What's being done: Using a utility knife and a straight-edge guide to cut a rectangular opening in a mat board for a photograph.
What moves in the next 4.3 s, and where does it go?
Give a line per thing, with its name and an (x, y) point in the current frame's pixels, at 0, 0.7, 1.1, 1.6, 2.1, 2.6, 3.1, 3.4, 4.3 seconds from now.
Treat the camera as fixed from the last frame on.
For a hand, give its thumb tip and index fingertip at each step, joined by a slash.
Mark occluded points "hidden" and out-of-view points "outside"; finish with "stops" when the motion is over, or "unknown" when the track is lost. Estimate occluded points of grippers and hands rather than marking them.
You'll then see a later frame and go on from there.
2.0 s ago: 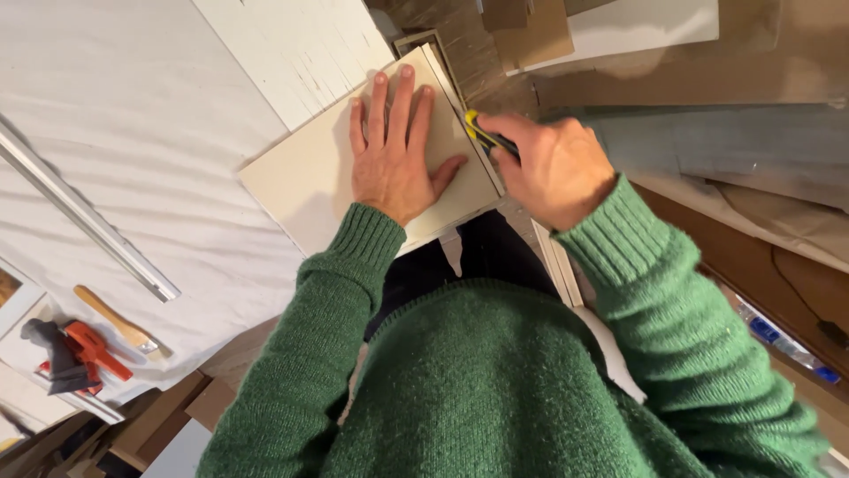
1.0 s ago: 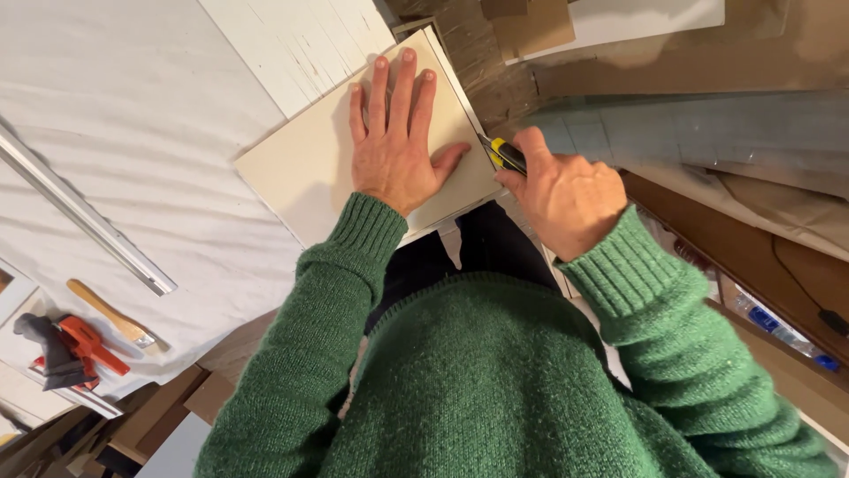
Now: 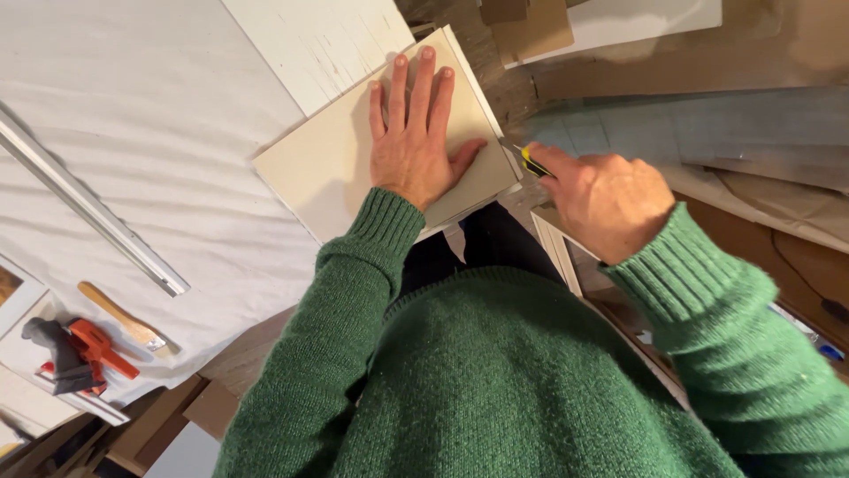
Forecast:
yellow and black utility knife: (536, 163) (546, 182) (580, 250) (565, 126) (483, 45) (478, 39) (480, 28) (492, 39) (493, 58)
right hand: (544, 184)/(534, 148) (572, 191)/(554, 168) (609, 259)/(606, 254) (568, 147)/(572, 103) (489, 65)/(486, 24) (485, 54)/(481, 16) (492, 41)/(497, 7) (504, 48)/(501, 4) (503, 67)/(502, 32)

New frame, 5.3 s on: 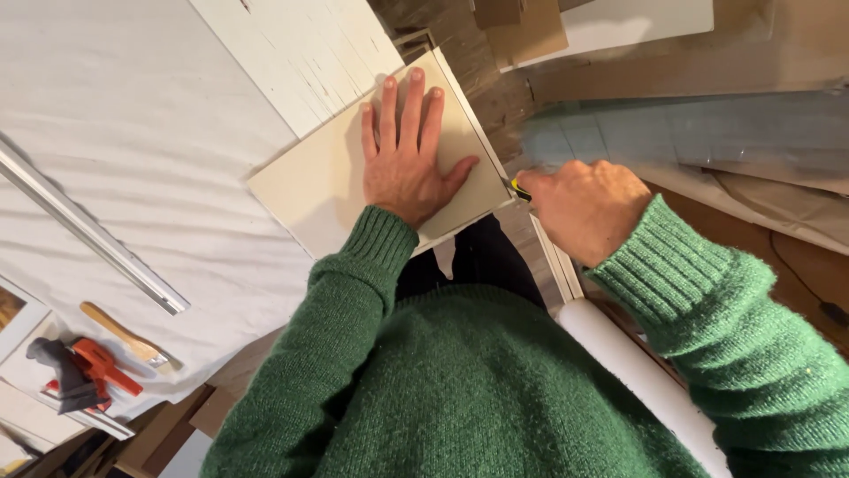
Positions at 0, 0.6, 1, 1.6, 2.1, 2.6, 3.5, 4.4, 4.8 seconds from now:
yellow and black utility knife: (521, 190) hidden hidden (546, 144) (498, 98) (480, 83) (495, 100) (469, 141) (488, 180)
cream paper sheets: (381, 162) (381, 162) (381, 162) (381, 162) (381, 162) (381, 162) (370, 172) (342, 182) (345, 178)
left hand: (476, 159)/(434, 91) (475, 154)/(438, 87) (477, 148)/(436, 82) (477, 149)/(433, 84) (475, 155)/(438, 88) (474, 154)/(437, 86) (324, 232)/(274, 204) (396, 192)/(362, 138) (418, 172)/(386, 117)
right hand: (546, 199)/(529, 184) (569, 236)/(572, 235) (639, 276)/(639, 277) (521, 171)/(539, 160) (499, 119)/(500, 67) (485, 101)/(475, 58) (474, 130)/(485, 115) (456, 164)/(482, 145) (453, 211)/(496, 177)

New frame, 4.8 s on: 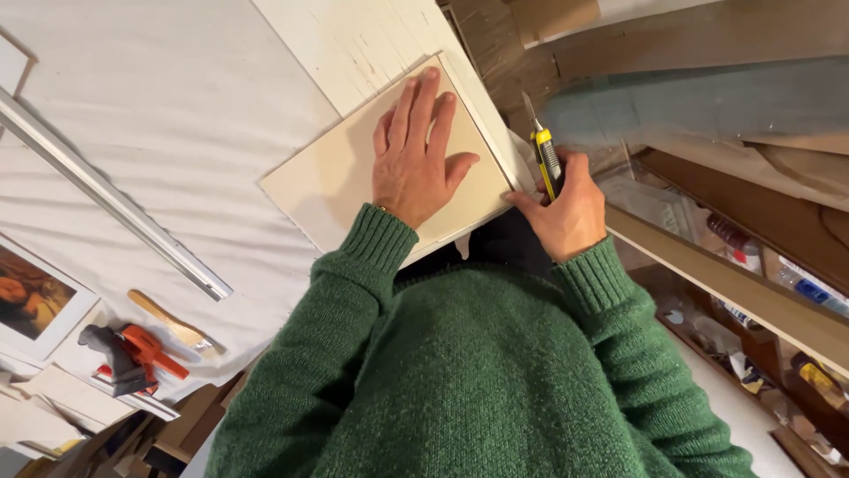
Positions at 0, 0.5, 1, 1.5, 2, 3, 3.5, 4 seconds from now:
yellow and black utility knife: (548, 162) (581, 134) (468, 103) (458, 108) (473, 140) (482, 108) (454, 102) (469, 134)
right hand: (510, 195)/(556, 159) (563, 157)/(589, 141) (483, 138)/(466, 79) (471, 143)/(458, 89) (491, 165)/(470, 125) (477, 119)/(496, 107) (464, 129)/(454, 73) (495, 151)/(473, 115)

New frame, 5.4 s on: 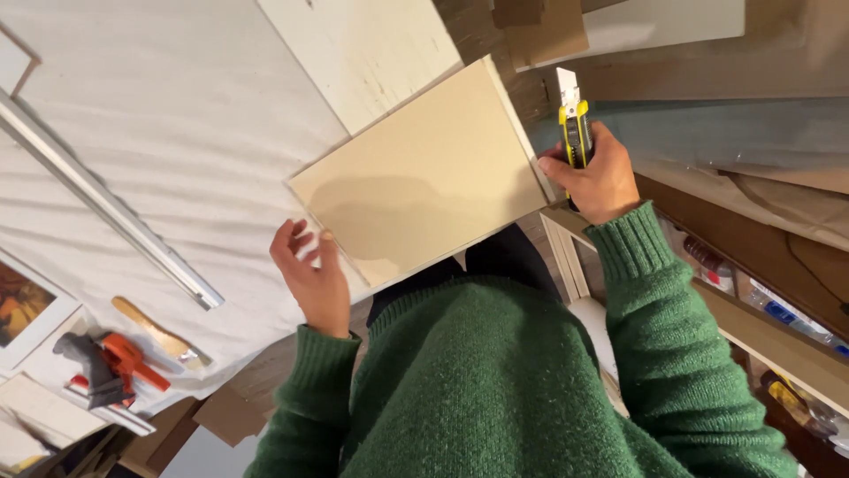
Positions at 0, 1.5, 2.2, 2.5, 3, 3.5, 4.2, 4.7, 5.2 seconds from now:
yellow and black utility knife: (576, 135) (543, 91) (520, 72) (543, 95) (555, 59) (523, 24) outside (561, 107) (577, 150)
left hand: (321, 234)/(295, 223) (496, 139)/(474, 85) (496, 135)/(476, 77) (494, 132)/(476, 74) (502, 134)/(478, 82) (511, 135)/(484, 87) (505, 133)/(480, 87) (504, 135)/(484, 86) (380, 182)/(342, 145)
right hand: (545, 162)/(567, 149) (540, 119)/(540, 66) (520, 100)/(511, 60) (552, 119)/(538, 82) (525, 94)/(532, 80) (495, 71)/(495, 50) (556, 49)/(572, 34) (532, 138)/(534, 122) (549, 176)/(558, 162)

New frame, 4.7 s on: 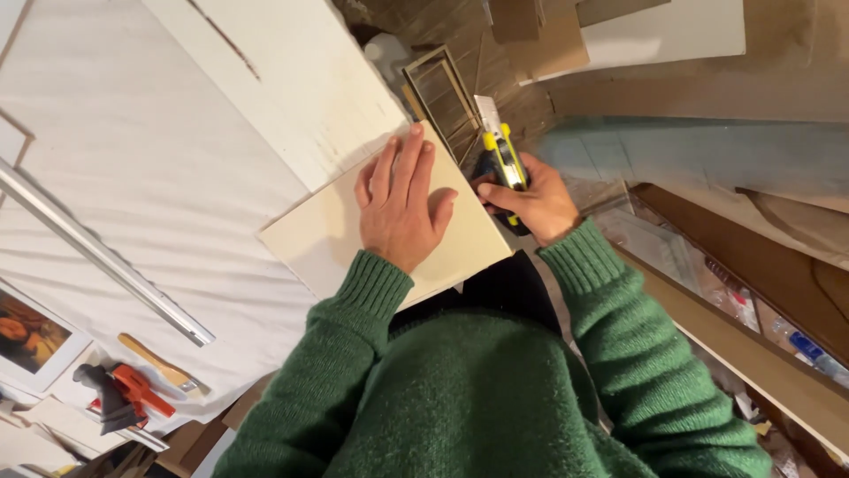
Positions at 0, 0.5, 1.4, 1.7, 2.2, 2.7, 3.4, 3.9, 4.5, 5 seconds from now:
yellow and black utility knife: (507, 163) (510, 217) (206, 307) (145, 278) (120, 301) stops
cream paper sheets: (385, 227) (380, 220) (367, 223) (367, 223) (367, 223) (385, 225) (374, 223) (389, 218) (395, 243) (380, 224)
left hand: (451, 190)/(426, 144) (330, 234)/(288, 203) (288, 264)/(285, 240) (196, 255)/(176, 251) (288, 243)/(252, 218) (311, 284)/(302, 281) (289, 255)/(252, 231) (283, 250)/(272, 244) (288, 284)/(278, 279) (289, 259)/(273, 234)
right hand: (485, 189)/(490, 170) (506, 225)/(517, 210) (282, 320)/(282, 275) (358, 295)/(361, 279) (367, 293)/(368, 275) stops

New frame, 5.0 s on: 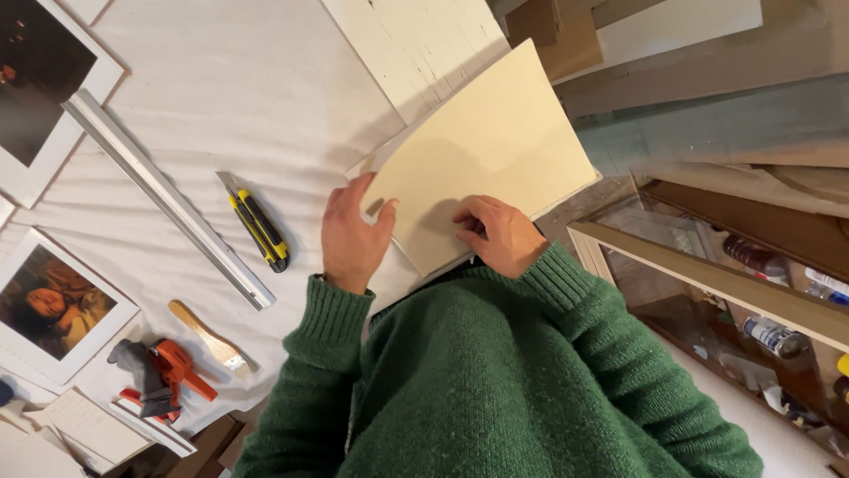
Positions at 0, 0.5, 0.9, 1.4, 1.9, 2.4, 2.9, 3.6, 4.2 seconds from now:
cream paper sheets: (482, 161) (482, 166) (515, 179) (519, 190) (538, 227) (549, 249) (552, 251) (657, 261) (680, 266)
left hand: (392, 202)/(378, 175) (382, 202)/(366, 188) (407, 242)/(394, 230) (445, 281)/(436, 271) (501, 331)/(503, 318) (432, 276)/(419, 268) (422, 273)/(376, 230) (423, 268)/(379, 234) (396, 245)/(377, 237)
right hand: (463, 235)/(460, 220) (466, 233)/(462, 219) (469, 237)/(463, 226) (467, 252)/(458, 234) (566, 275)/(536, 243) (573, 295)/(553, 280) (573, 299)/(555, 283) (733, 276)/(708, 261) (746, 288)/(728, 261)

